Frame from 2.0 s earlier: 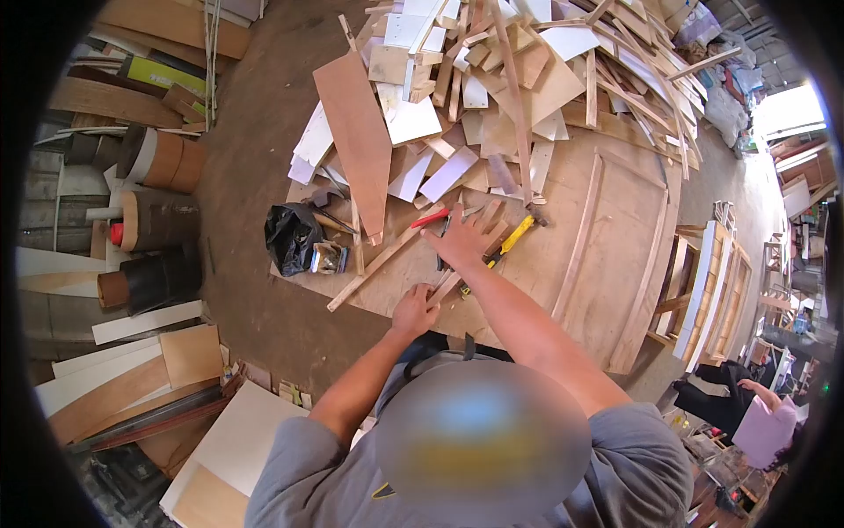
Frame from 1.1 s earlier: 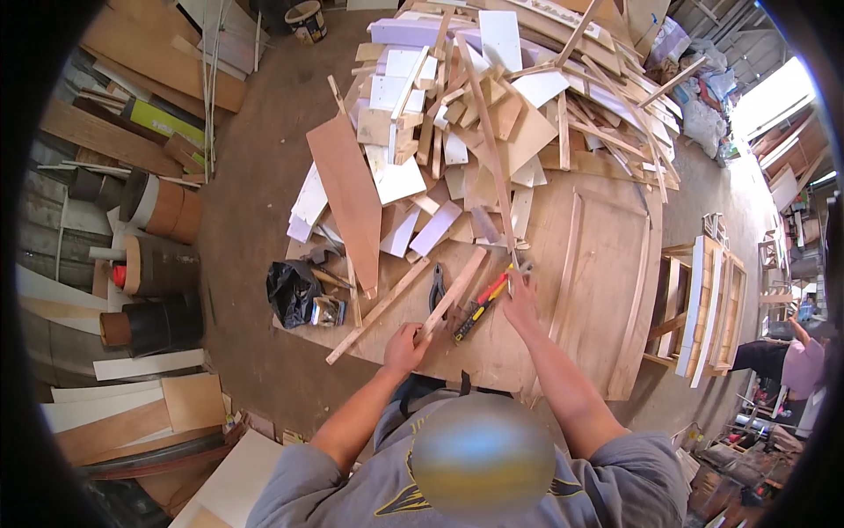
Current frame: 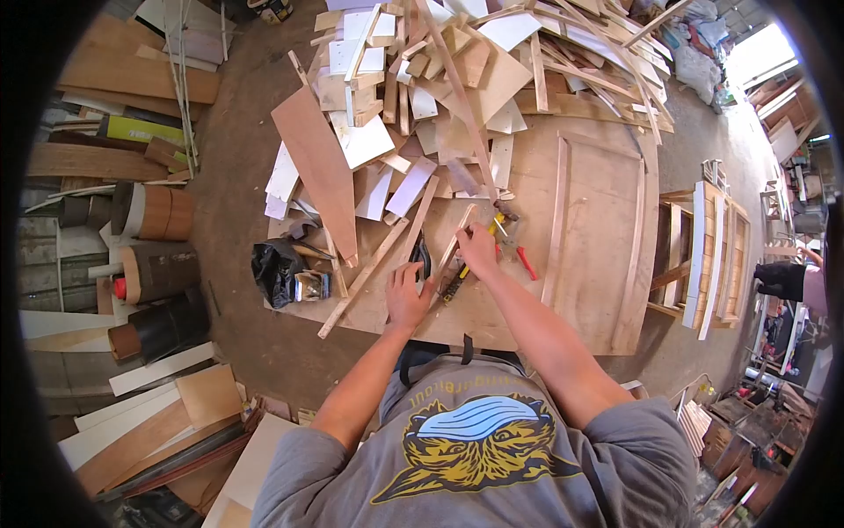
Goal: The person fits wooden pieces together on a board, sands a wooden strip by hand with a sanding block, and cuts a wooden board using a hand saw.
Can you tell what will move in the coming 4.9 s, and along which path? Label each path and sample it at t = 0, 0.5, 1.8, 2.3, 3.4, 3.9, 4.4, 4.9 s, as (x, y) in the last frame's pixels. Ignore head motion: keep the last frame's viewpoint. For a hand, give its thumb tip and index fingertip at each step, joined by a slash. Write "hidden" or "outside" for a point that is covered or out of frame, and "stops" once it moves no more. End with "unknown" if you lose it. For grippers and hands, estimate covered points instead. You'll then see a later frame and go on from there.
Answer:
short pale wooden strip: (446, 257) (517, 267) (530, 365) (429, 412) (367, 315) (314, 309) (296, 305) (329, 306)
left hand: (430, 279)/(419, 263) (502, 293)/(498, 277) (454, 398)/(454, 382) (354, 439)/(356, 429) (306, 347)/(317, 342) (284, 334)/(289, 326) (259, 331)/(267, 328) (291, 336)/(293, 347)
right hand: (458, 230)/(464, 237) (529, 250)/(528, 246) (612, 333)/(603, 335) (523, 367)/(512, 369) (444, 266)/(435, 268) (342, 286)/(336, 273) (343, 269)/(339, 267) (382, 258)/(375, 265)

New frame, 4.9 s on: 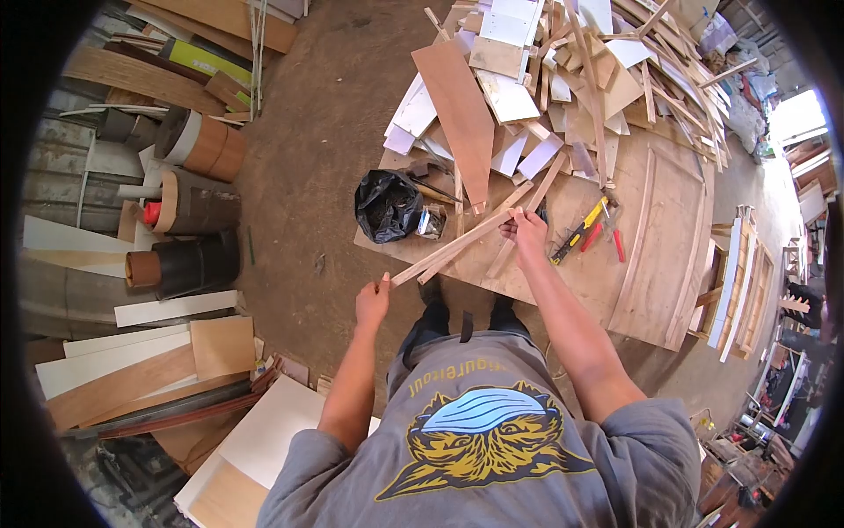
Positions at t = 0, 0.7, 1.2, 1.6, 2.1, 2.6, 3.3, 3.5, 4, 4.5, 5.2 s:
short pale wooden strip: (452, 246) (423, 240) (420, 235) (483, 251) (538, 265) (605, 256) (685, 235) (681, 227) (680, 207) (683, 210) (683, 200)
thin dark metal file: hidden (456, 182) (451, 178) (563, 242) (588, 276) (569, 265) stops
left hand: (387, 276)/(381, 291) (395, 281)/(393, 299) (386, 272)/(385, 289) (447, 287)/(443, 298) (517, 309)/(514, 318) (581, 291)/(574, 299) (682, 247)/(676, 234) (681, 233)/(679, 222) (683, 213)/(682, 202) (688, 215)/(682, 205) (685, 206)/(688, 199)
right hand: (518, 208)/(508, 214) (455, 198)/(453, 188) (466, 208)/(470, 203) (553, 267)/(557, 265) (585, 300)/(586, 300) (626, 264)/(618, 267) (690, 241)/(687, 242) (699, 231)/(706, 231) (695, 236)/(700, 230) (696, 237)/(700, 231) (702, 262)/(707, 251)

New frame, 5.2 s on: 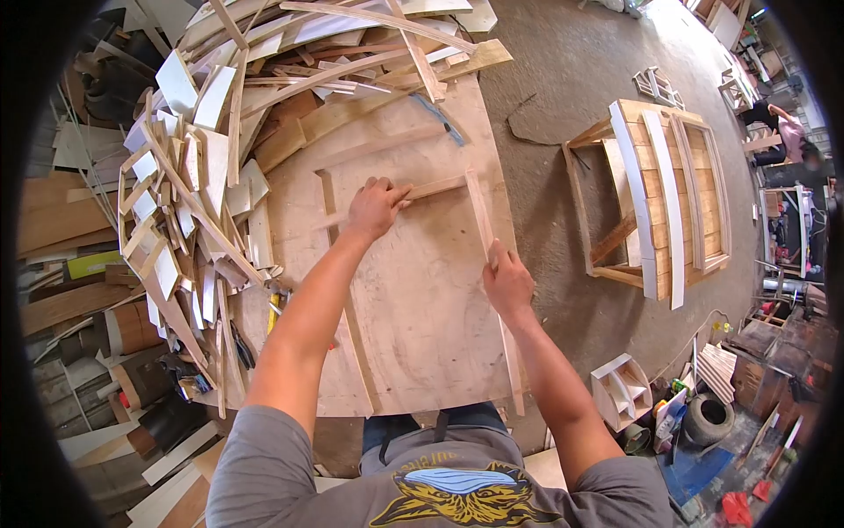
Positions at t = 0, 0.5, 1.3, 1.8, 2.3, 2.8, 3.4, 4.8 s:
short pale wooden strip: (394, 201) (396, 194) (395, 193) (391, 195) (388, 196) (390, 197) (348, 235) (302, 283)
long wooden strip: (498, 282) (502, 284) (498, 280) (497, 281) (499, 282) (497, 293) (491, 285) (485, 303)
left hand: (406, 205)/(408, 188) (422, 198)/(424, 180) (423, 198)/(425, 180) (422, 198)/(424, 182) (408, 199)/(406, 178) (394, 203)/(396, 188) (349, 247)/(341, 232) (312, 301)/(300, 291)
right hand: (490, 266)/(497, 241) (494, 273)/(505, 241) (479, 223)/(490, 190) (479, 200)/(478, 175) (479, 199)/(481, 175) (480, 213)/(480, 184) (471, 207)/(477, 180) (403, 163)/(401, 148)

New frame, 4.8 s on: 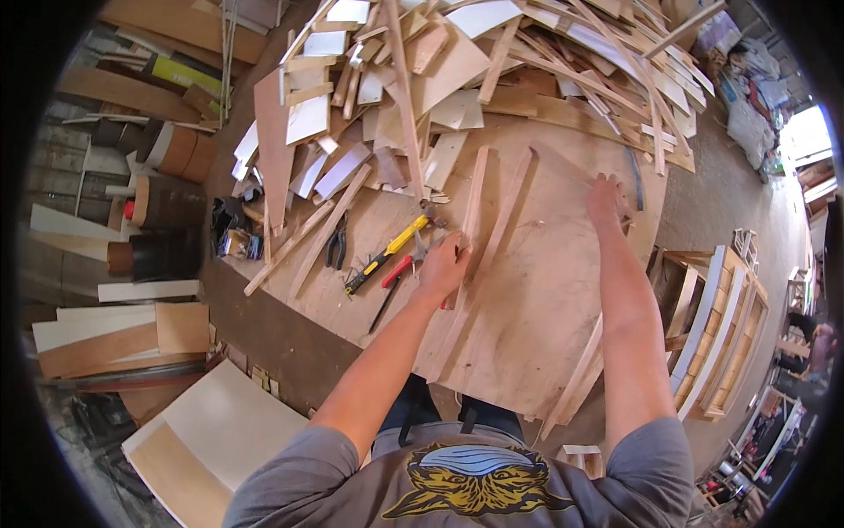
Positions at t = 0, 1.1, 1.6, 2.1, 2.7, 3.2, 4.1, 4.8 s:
short pale wooden strip: (470, 227) (383, 251) (451, 320) (457, 319) (449, 308) (417, 319) (301, 297) (286, 264)
long wooden strip: (596, 333) (596, 333) (595, 332) (572, 300) (544, 272) (535, 275) (548, 271) (548, 271)
medium wooden strip: (570, 165) (371, 230) stops
grey-purple sanding block: (390, 168) (390, 168) (390, 168) (390, 168) (390, 168) (390, 168) (390, 168) (371, 164)
left hand: (470, 249)/(459, 232) (400, 275)/(396, 269) (458, 342)/(440, 324) (457, 335)/(444, 320) (451, 323)/(438, 310) (428, 325)/(416, 328) (297, 295)/(308, 305) (283, 254)/(295, 271)
right hand: (596, 192)/(600, 180) (395, 313)/(403, 293) (570, 382)/(587, 380) (551, 347)/(560, 343) (519, 319)/(534, 314) (486, 326)/(501, 313) (343, 273)/(348, 242) (347, 184)/(355, 166)

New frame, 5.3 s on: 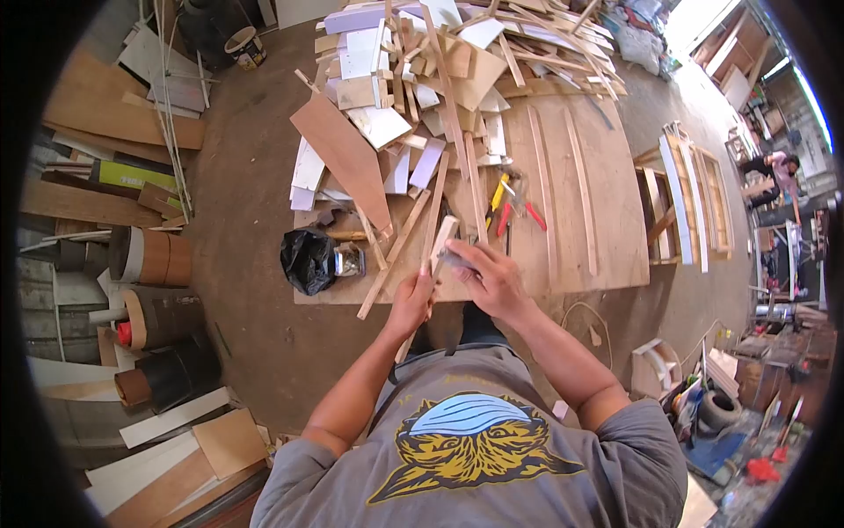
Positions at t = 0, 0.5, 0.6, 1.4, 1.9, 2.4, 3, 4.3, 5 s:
short pale wooden strip: (427, 275) (461, 338) (482, 351) (546, 439) (425, 473) (386, 480) (385, 492) (381, 470) (373, 466)
grey-purple sanding block: (455, 259) (485, 321) (524, 321) (590, 402) (457, 448) (396, 467) (418, 469) (428, 448) (377, 449)
left hand: (426, 265)/(438, 282) (460, 311)/(476, 334) (483, 323)/(497, 348) (560, 421)/(572, 418) (427, 459)/(452, 457) (383, 463)/(402, 476) (386, 480)/(406, 487) (365, 477)/(390, 465) (360, 469)/(378, 469)
right hand: (458, 269)/(452, 241) (493, 333)/(491, 316) (528, 333)/(536, 314) (591, 414)/(604, 407) (465, 458)/(465, 455) (409, 476)/(401, 471) (423, 480)/(419, 479) (423, 462)/(427, 452) (382, 465)/(371, 457)

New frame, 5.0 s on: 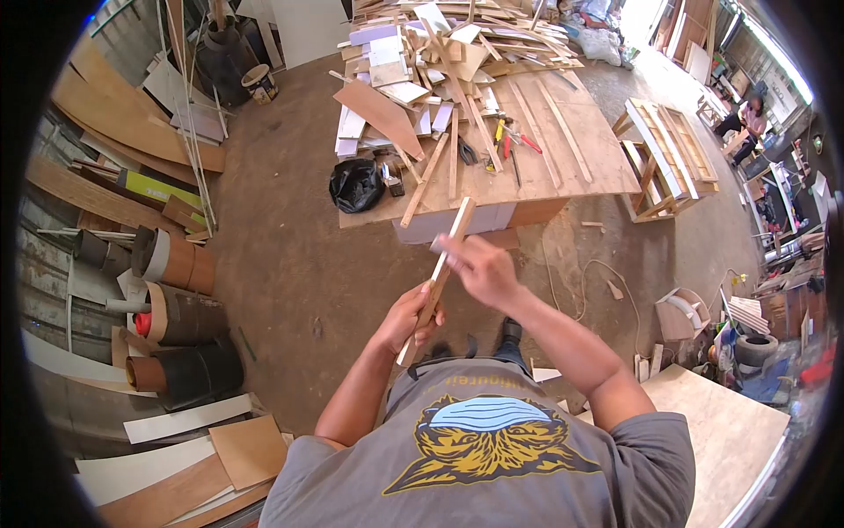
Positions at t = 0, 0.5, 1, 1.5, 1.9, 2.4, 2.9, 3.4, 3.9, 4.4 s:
short pale wooden strip: (438, 280) (433, 283) (430, 286) (440, 266) (436, 258) (446, 253) (460, 250) (463, 253) stops
grey-purple sanding block: (442, 246) (440, 246) (426, 269) (437, 245) (425, 262) (436, 255) (446, 260) (456, 251) (468, 232) (469, 228)
left hand: (424, 284)/(442, 290) (421, 289)/(438, 294) (419, 290)/(435, 298) (412, 292)/(434, 295) (379, 281)/(433, 296) (389, 273)/(441, 292) (402, 266)/(454, 279) (406, 270)/(457, 277) (425, 273)/(456, 280) (438, 278)/(458, 286)
right hand: (448, 263)/(438, 245) (443, 264)/(433, 246) (437, 280)/(425, 263) (443, 260)/(434, 241) (432, 274)/(422, 258) (444, 269)/(434, 250) (456, 272)/(445, 257) (462, 266)/(452, 249) (476, 246)/(468, 229) (474, 244)/(466, 222)

